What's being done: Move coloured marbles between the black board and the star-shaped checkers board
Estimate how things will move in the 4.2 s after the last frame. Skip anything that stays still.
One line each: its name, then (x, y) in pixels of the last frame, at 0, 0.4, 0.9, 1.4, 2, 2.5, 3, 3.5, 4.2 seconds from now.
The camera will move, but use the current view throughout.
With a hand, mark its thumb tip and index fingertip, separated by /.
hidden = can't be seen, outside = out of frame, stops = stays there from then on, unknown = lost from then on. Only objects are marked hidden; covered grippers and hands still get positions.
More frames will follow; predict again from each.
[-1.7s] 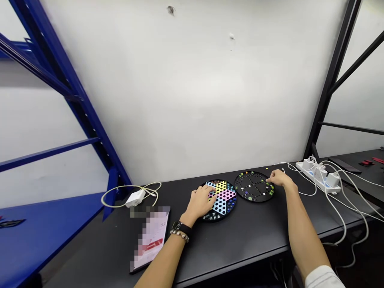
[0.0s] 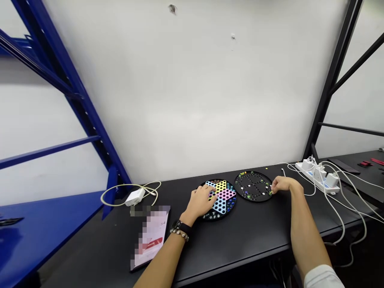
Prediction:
right hand: (273, 194)/(273, 191) (262, 175)/(266, 179) (268, 165)/(264, 168) unknown

